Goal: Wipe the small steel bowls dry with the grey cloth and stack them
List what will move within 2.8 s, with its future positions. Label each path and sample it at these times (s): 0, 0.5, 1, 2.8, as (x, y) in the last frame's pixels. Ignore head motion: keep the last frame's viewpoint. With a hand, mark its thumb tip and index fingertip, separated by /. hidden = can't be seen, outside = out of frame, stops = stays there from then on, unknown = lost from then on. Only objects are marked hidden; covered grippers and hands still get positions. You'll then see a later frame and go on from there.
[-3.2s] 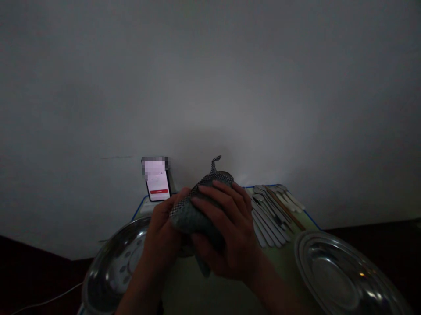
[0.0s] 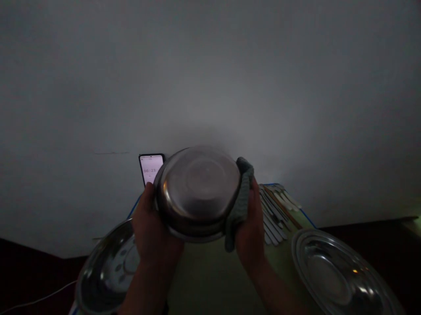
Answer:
steel bowl with label inside: (199, 192) (189, 183) (206, 199) hidden
grey cloth: (241, 199) (208, 201) (212, 202) (228, 205)
left hand: (156, 181)/(173, 174) (159, 194)/(173, 184) (194, 195)/(204, 205) unknown
right hand: (247, 196)/(250, 169) (197, 227)/(205, 194) (210, 224)/(197, 196) (234, 190)/(228, 173)

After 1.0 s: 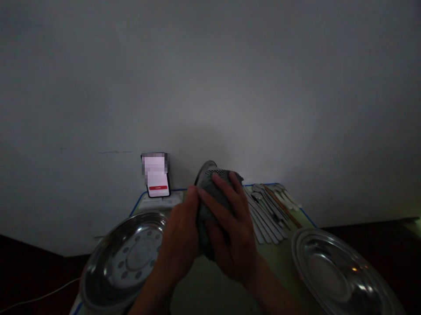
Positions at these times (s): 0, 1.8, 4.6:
grey cloth: (214, 199) (229, 203) (235, 193)
right hand: (212, 221)/(200, 193) (235, 188)/(229, 172) (239, 180)/(238, 168)

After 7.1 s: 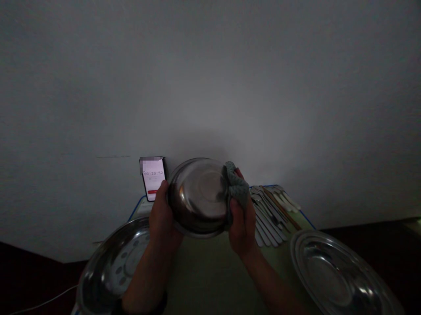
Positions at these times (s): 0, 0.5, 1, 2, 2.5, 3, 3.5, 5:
steel bowl with label inside: (199, 197) (202, 226) (206, 234) (205, 193) (229, 211) (222, 207) (215, 204) (255, 223)
grey cloth: (236, 189) (215, 199) (226, 210) (230, 197) (222, 209) (196, 206) (209, 212) hidden
stack of nested steel bowls: (339, 277) (339, 277) (339, 277) (339, 277) (339, 277) (339, 277) (339, 277) (371, 303)
left hand: (170, 181)/(178, 180) (193, 190)/(200, 205) (215, 215)/(202, 228) (186, 195)/(197, 182) (209, 192)/(210, 179) unknown
right hand: (233, 200)/(237, 174) (208, 216)/(200, 196) (243, 200)/(227, 212) (238, 189)/(229, 194) (229, 184)/(223, 191) (197, 225)/(186, 221) (219, 199)/(211, 197) (341, 243)/(338, 239)

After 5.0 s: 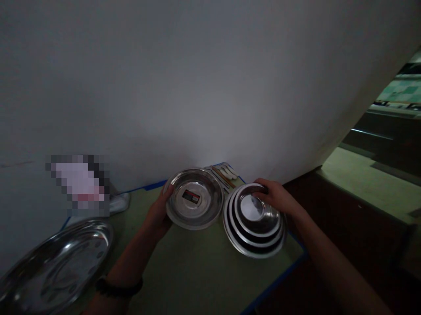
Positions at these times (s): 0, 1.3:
stack of nested steel bowls: (255, 220) (213, 195)
right hand: (255, 193)/(254, 191) (226, 172)/(221, 170)

